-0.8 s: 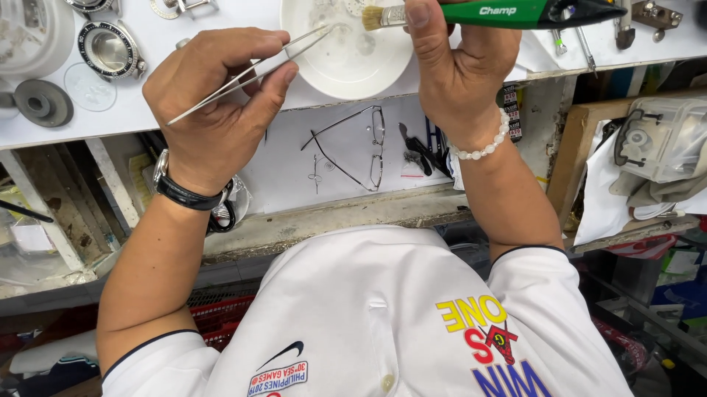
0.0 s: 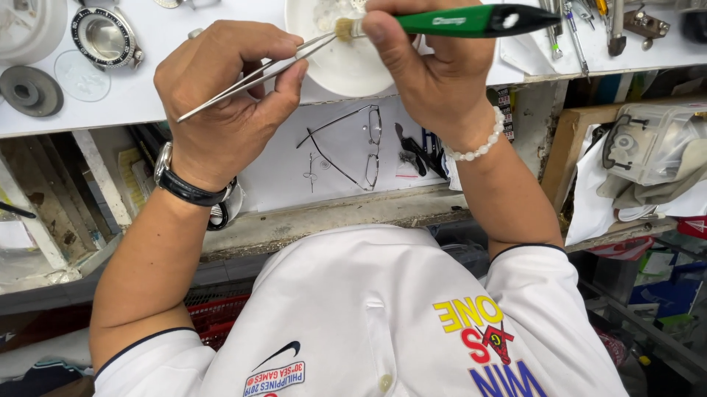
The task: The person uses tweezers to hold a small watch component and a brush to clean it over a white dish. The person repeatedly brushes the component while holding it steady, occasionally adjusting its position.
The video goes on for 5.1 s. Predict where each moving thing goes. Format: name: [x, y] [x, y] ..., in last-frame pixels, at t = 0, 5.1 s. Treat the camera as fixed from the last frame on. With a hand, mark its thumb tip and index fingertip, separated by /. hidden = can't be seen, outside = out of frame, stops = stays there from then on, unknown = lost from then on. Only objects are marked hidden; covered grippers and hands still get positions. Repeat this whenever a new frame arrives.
metal tweezers: [258, 76] [286, 108]
small metal watch component: [338, 34] [362, 44]
left hand: [299, 54]/[287, 49] [322, 88]/[316, 79]

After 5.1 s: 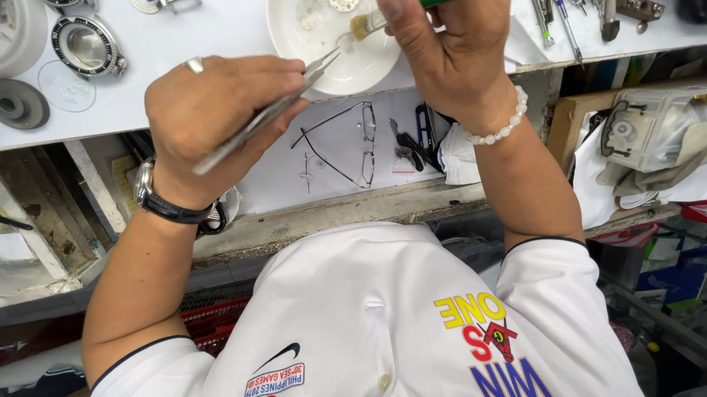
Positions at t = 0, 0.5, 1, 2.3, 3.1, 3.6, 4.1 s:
metal tweezers: [271, 111] [292, 115] [234, 54] outside [276, 72] [270, 78] [267, 80]
green-handled brush: hidden hidden [447, 2] hidden [502, 11] [502, 13] [433, 10]
left hand: [306, 90]/[299, 81] [318, 87]/[310, 93] [294, 44]/[281, 35] outside/[255, 10] [316, 61]/[303, 46] [310, 67]/[297, 52] [304, 62]/[292, 57]

